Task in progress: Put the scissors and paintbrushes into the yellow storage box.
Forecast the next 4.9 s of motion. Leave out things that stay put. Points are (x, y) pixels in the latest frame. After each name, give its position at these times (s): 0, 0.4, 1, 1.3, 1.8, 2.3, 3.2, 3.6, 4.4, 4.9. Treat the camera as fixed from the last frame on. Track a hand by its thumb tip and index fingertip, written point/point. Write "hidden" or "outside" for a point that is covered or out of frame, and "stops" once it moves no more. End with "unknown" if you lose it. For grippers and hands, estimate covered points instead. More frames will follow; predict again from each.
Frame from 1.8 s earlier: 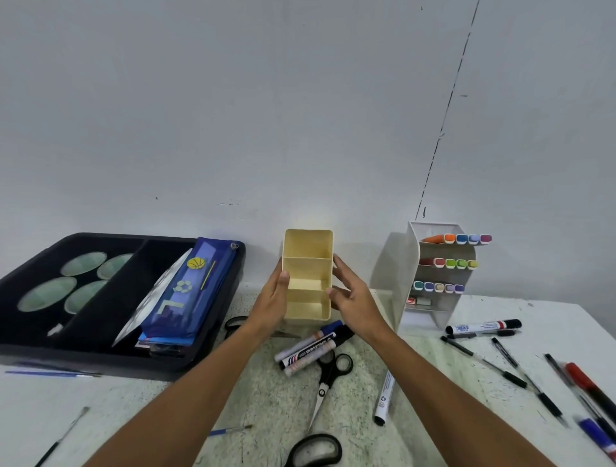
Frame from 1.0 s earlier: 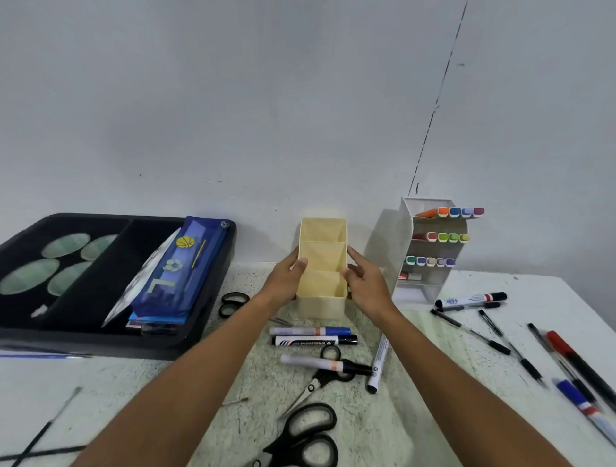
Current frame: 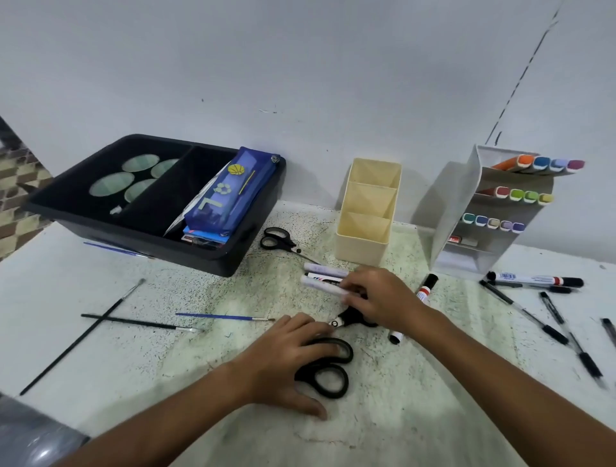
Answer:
large black-handled scissors: (313, 369) (305, 381) (301, 351) (276, 336) (233, 314) (214, 309) (286, 298) (284, 304) (278, 313) (291, 336)
medium black-handled scissors: (346, 319) (346, 319) (351, 313) (342, 336) (342, 336) (342, 336) (342, 336) (342, 336) (351, 310) (315, 299)
small black-handled scissors: (287, 246) (287, 246) (287, 246) (287, 246) (284, 242) (278, 234) (305, 279) (306, 289) (294, 293) (307, 308)
black-capped pale marker: (335, 289) (298, 285) (301, 327) stops
left hand: (329, 414)/(341, 347) (334, 407)/(341, 351) (330, 351)/(322, 300) (284, 272)/(297, 263) (247, 255)/(265, 262) (246, 261)/(268, 273) (281, 233)/(316, 245) (300, 250)/(312, 250) (298, 246)/(316, 261) (291, 235)/(351, 267)
right hand: (338, 297)/(338, 290) (301, 283)/(303, 275) (362, 316)/(348, 299) (363, 305)/(360, 304) (288, 248)/(290, 242) (271, 236)/(282, 227) (284, 245)/(304, 268) (345, 275)/(339, 273) (377, 312)/(349, 278) (339, 284)/(327, 255)

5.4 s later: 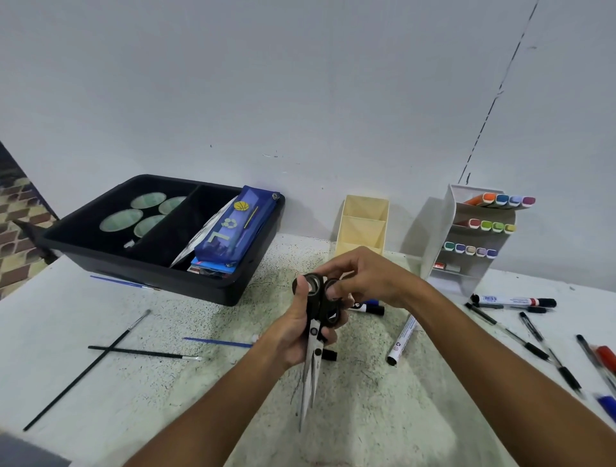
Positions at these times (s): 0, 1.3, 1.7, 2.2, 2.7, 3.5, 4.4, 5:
large black-handled scissors: (310, 339) (322, 295) (332, 270) (343, 264) (356, 168) (370, 143) (356, 195) (359, 198)
medium black-handled scissors: (317, 323) (332, 283) (338, 267) (352, 258) (365, 165) (380, 144) (367, 199) (385, 177)
small black-handled scissors: (314, 327) (328, 284) (335, 267) (348, 260) (361, 166) (376, 144) (361, 200) (362, 205)
left hand: (305, 269)/(348, 288) (359, 297)/(315, 229) (363, 278)/(316, 210) (369, 274)/(358, 225) (369, 184)/(363, 137) (398, 168)/(380, 119) (374, 216)/(362, 186) (368, 219)/(368, 187)
right hand: (328, 293)/(311, 277) (322, 272)/(321, 255) (331, 249)/(337, 228) (344, 236)/(343, 223) (354, 150)/(357, 133) (362, 151)/(368, 104) (361, 206)/(363, 182) (384, 168)/(385, 155)

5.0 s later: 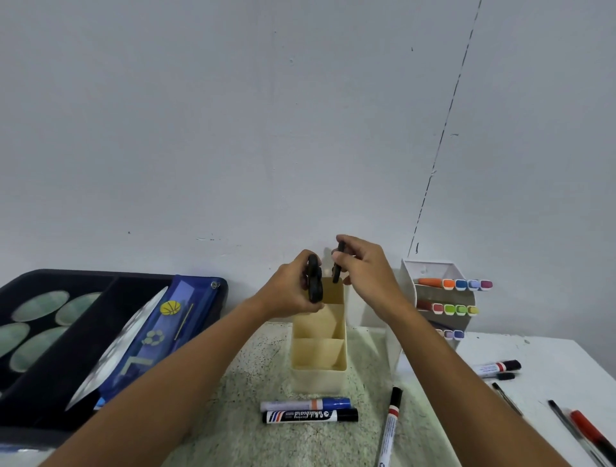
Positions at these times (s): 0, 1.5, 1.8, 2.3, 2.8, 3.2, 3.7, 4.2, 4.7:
large black-handled scissors: (313, 284) (336, 282) stops
medium black-handled scissors: (338, 263) (340, 295) stops
small black-handled scissors: (317, 290) (337, 288) (341, 285) (335, 289) stops
left hand: (325, 305)/(320, 268) (332, 301)/(331, 272) (341, 300)/(337, 273) (327, 313)/(319, 282) (314, 372)/(306, 327) (313, 369)/(307, 328) outside/(242, 463) outside outside
right hand: (335, 251)/(334, 235) (341, 326)/(338, 298) (340, 325)/(335, 295) (337, 323)/(346, 301) (338, 347)/(345, 320) (334, 349)/(348, 319) outside outside outside

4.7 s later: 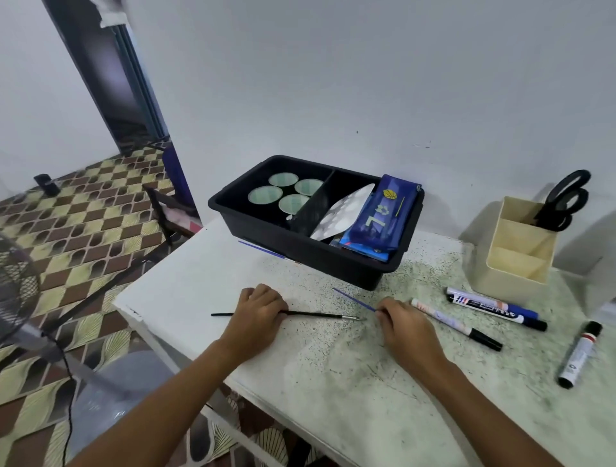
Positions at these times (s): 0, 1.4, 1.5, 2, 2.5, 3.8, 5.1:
long black paintbrush: (274, 313) (339, 329) (345, 331) (346, 339) (363, 351) (412, 351) (205, 288)
black paintbrush: (313, 314) (372, 290) (370, 311) (348, 330) (369, 346) (420, 346) (203, 280)
blue paintbrush: (364, 304) (374, 300) (374, 315) (354, 339) (373, 352) (427, 351) (205, 285)
thin blue paintbrush: (267, 251) (267, 251) (267, 251) (267, 251) (267, 251) (267, 251) (254, 256)
black-capped pale marker: (455, 324) (455, 324) (455, 324) (455, 324) (440, 375) (516, 331) hidden
left hand: (281, 317)/(284, 313) (344, 288)/(365, 299) (347, 291)/(368, 302) (340, 298)/(358, 303) (369, 317)/(382, 324) (424, 321)/(438, 329) (224, 266)/(234, 267)
right hand: (382, 312)/(379, 313) (360, 282)/(359, 295) (355, 303)/(355, 315) (362, 321)/(363, 322) (403, 342)/(415, 351) (470, 322)/(470, 304) (262, 264)/(258, 249)

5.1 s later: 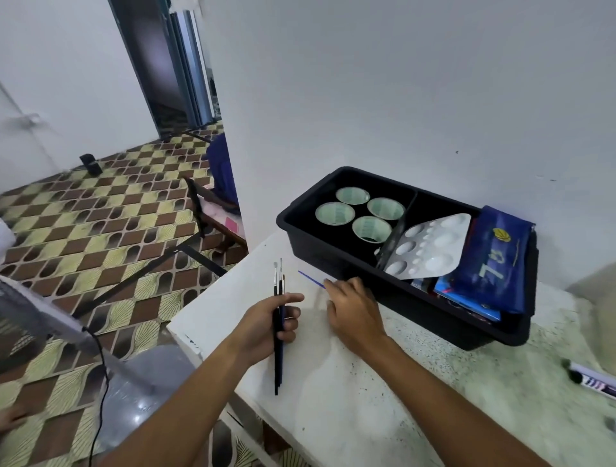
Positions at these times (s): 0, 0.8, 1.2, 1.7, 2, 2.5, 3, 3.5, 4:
long black paintbrush: (277, 329) (271, 315) (290, 329) (332, 326) (336, 337) (361, 303) (365, 300) (522, 300) outside
black paintbrush: (280, 324) (273, 311) (292, 325) (331, 323) (342, 330) (366, 299) (370, 297) (532, 298) outside
blue paintbrush: (282, 329) (276, 317) (296, 328) (336, 325) (343, 334) (362, 307) (365, 304) (520, 308) outside
thin blue paintbrush: (320, 284) (326, 310) (341, 313) (345, 321) (344, 328) (365, 305) (369, 303) (529, 307) outside
left hand: (293, 299)/(304, 301) (299, 302)/(301, 302) (306, 282)/(326, 301) (318, 262)/(366, 300) (328, 268)/(374, 311) (315, 273)/(360, 305) (317, 287)/(352, 311) (499, 307)/(519, 337) outside
right hand: (333, 299)/(328, 279) (332, 306)/(335, 293) (341, 289)/(338, 282) (340, 286)/(335, 298) (343, 291)/(346, 304) (377, 265)/(375, 273) (369, 282)/(367, 283) (532, 277)/(537, 278) outside

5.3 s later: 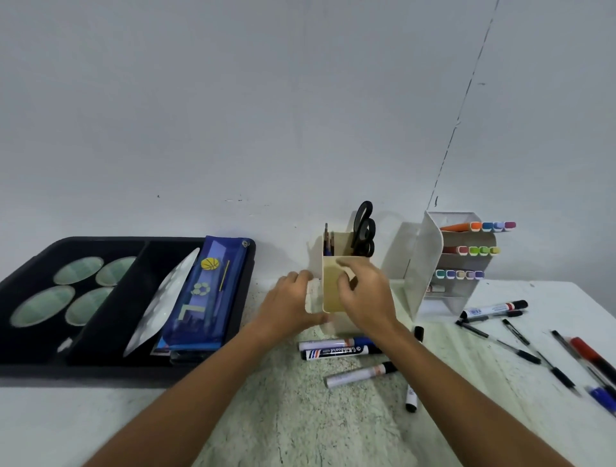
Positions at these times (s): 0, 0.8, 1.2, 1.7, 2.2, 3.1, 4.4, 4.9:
blue-capped white marker: (335, 344) (343, 342) (337, 339) (320, 329) (343, 318) (321, 257) (327, 275) (329, 278)
black whiteboard marker: (340, 352) (349, 355) (350, 356) (337, 338) (359, 320) (331, 255) (337, 274) (338, 276)
black-capped pale marker: (360, 375) (360, 375) (365, 387) (393, 361) (383, 351) (370, 263) (348, 274) (348, 275)
black-capped marker with red band: (414, 371) (424, 373) (417, 366) (450, 362) (400, 345) (382, 254) (357, 274) (357, 275)
left hand: (330, 312)/(313, 275) (330, 342)/(327, 347) (337, 363)/(331, 344) (324, 348)/(328, 343) (350, 333)/(361, 326) (333, 269)/(329, 265) (337, 280)/(339, 269) (331, 308)/(321, 277)
right hand: (343, 272)/(336, 259) (416, 346)/(424, 346) (391, 385)/(397, 369) (418, 353)/(416, 344) (360, 305)/(357, 306) (348, 237)/(350, 245) (351, 285)/(344, 276) (370, 304)/(370, 278)

